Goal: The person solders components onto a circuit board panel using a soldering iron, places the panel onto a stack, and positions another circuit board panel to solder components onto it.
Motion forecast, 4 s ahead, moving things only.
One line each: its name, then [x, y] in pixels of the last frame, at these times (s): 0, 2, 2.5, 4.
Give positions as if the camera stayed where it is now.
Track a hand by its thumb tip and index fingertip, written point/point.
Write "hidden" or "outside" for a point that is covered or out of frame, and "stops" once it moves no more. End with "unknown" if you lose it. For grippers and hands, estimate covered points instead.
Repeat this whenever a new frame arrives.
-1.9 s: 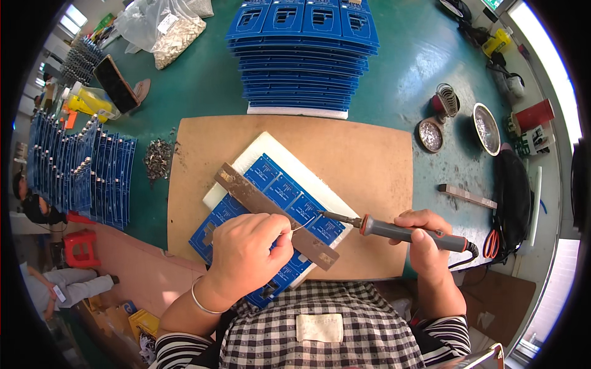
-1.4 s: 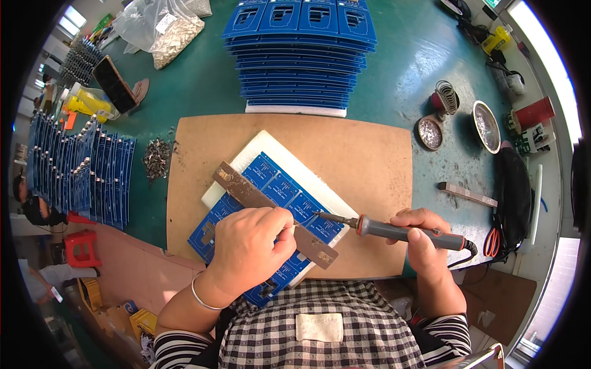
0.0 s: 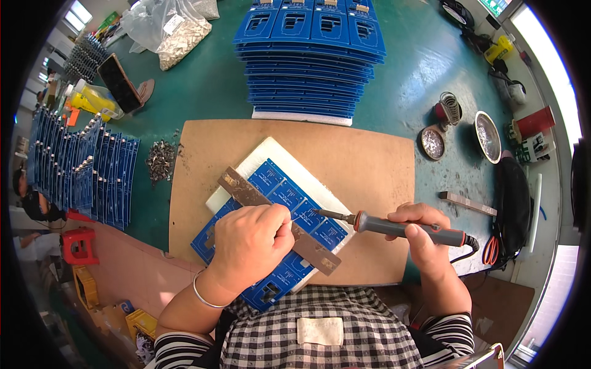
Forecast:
gray and orange soldering iron: [388, 228] [408, 252] [406, 247] [416, 256]
thin solder wire: [296, 220] [324, 237] [324, 233] hidden
left hand: [279, 226]/[278, 226] [305, 242]/[308, 242] [305, 237]/[309, 238] [314, 245]/[317, 247]
right hand: [407, 229]/[392, 220] [422, 252]/[408, 245] [419, 248]/[404, 240] [423, 257]/[410, 248]

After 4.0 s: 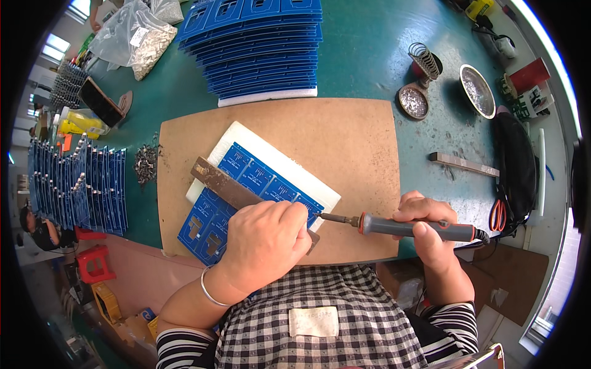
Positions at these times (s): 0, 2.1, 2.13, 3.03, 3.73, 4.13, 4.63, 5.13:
gray and orange soldering iron: [394, 228] hidden hidden hidden [470, 182] stops
blue circuit board panel: [248, 212] [258, 207] [259, 205] [265, 195] [252, 215] [190, 230] [64, 175] [76, 176]
flat rusty metal bar: [254, 203] [247, 179] [248, 180] [334, 153] [399, 156] [400, 167] stops
left hand: [293, 225]/[293, 226] [245, 227]/[267, 224] [246, 222]/[268, 218] [264, 215]/[277, 204] [252, 234]/[266, 220] [193, 261]/[211, 241] [64, 196]/[70, 188] [71, 189]/[85, 194]
right hand: [411, 228]/[397, 219] [305, 187]/[293, 159] [295, 189]/[282, 161] [354, 174]/[353, 140] [404, 175]/[414, 149] [402, 192]/[413, 164] stops

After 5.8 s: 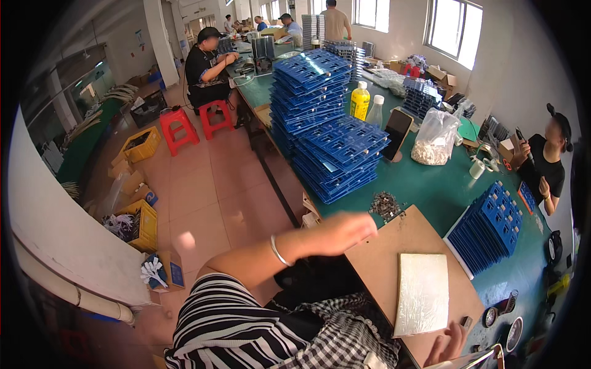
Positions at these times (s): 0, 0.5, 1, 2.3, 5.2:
white foam pad with tan backing: [422, 293] [422, 293] [422, 296] [554, 198] hidden
left hand: [370, 229]/[373, 235] [398, 334]/[395, 333] [392, 326]/[397, 330] [510, 78]/[516, 109] [400, 303]/[394, 305]
right hand: [437, 336]/[452, 322] [416, 324]/[420, 322] [395, 343]/[428, 308] [570, 237]/[567, 231] unknown

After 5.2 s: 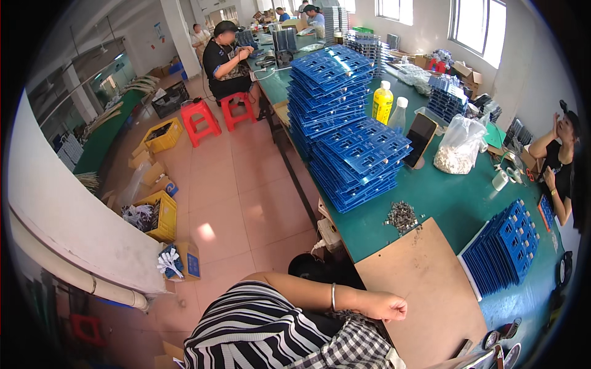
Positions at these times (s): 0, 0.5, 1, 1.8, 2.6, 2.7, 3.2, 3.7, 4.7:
thin solder wire: hidden hidden [440, 145] [518, 168] [504, 172] hidden hidden hidden hidden
blue circuit board panel: [523, 236] [523, 236] [523, 236] [523, 236] [523, 236] [523, 236] [483, 237] [417, 266] [430, 313]
white foam pad with tan backing: hidden hidden hidden [529, 223] [528, 220] [529, 216] [499, 194] [435, 241] [465, 313]
left hand: [404, 319]/[399, 320] [405, 317]/[401, 320] [463, 151]/[473, 174] [519, 188]/[512, 193] [516, 188]/[509, 195] [515, 185]/[510, 194] [474, 198]/[481, 184] [451, 261]/[463, 245] [453, 319]/[469, 310]

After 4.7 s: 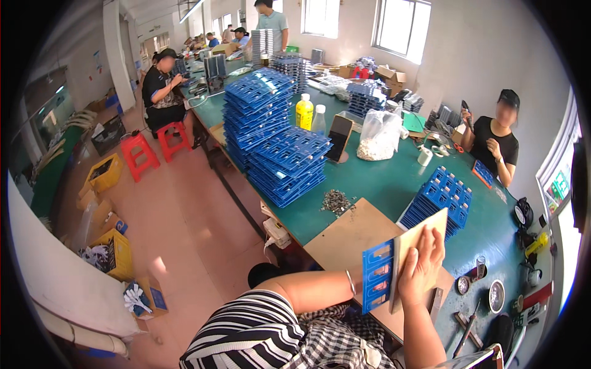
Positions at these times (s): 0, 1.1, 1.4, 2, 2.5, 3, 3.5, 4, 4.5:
blue circuit board panel: [388, 271] [392, 301] [380, 294] [373, 285] [371, 291] [364, 284] [367, 285] [365, 280] [371, 283]
flat rusty metal bar: [434, 307] [434, 307] [434, 307] [434, 307] [434, 307] [434, 307] [433, 314] [393, 269] [391, 276]
white foam pad with tan backing: [417, 256] [400, 293] [389, 283] [383, 276] stops
left hand: [412, 270]/[425, 260] [410, 305]/[424, 297] [394, 306]/[407, 302] [386, 305]/[399, 303] [382, 309]/[396, 305] [365, 296]/[376, 286] [363, 295]/[374, 286] [364, 293]/[375, 285] [363, 281]/[370, 277]
right hand: [414, 249]/[427, 229] [383, 326]/[407, 320] [377, 329]/[382, 318] [404, 311]/[407, 299] [392, 315]/[398, 291] [388, 310]/[393, 286] [419, 330]/[439, 320] [384, 287]/[398, 278] [458, 329]/[453, 323]

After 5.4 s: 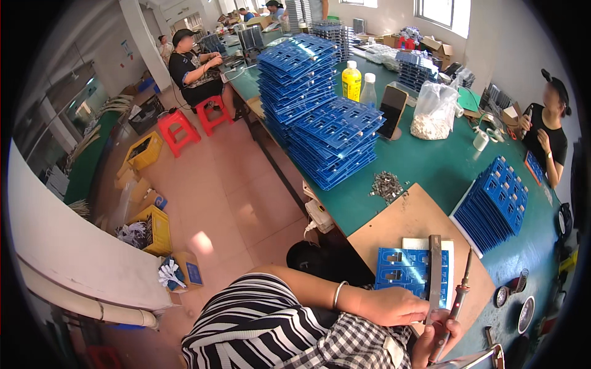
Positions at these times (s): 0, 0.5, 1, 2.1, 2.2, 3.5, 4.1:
gray and orange soldering iron: [456, 307] [466, 303] [470, 306] [467, 310] [467, 310] [476, 312] [487, 335]
thin solder wire: hidden [436, 314] [436, 314] [423, 318] [423, 318] [427, 307] hidden
left hand: [419, 320]/[417, 315] [416, 312]/[417, 307] [413, 314]/[415, 308] [420, 317]/[417, 312] [420, 317]/[418, 312] [415, 308]/[412, 307] [404, 303]/[403, 300]
right hand: [425, 329]/[447, 322] [446, 315]/[465, 308] [455, 313]/[470, 307] [450, 320]/[465, 315] [450, 319]/[466, 315] [476, 327]/[482, 313] [489, 344]/[499, 337]

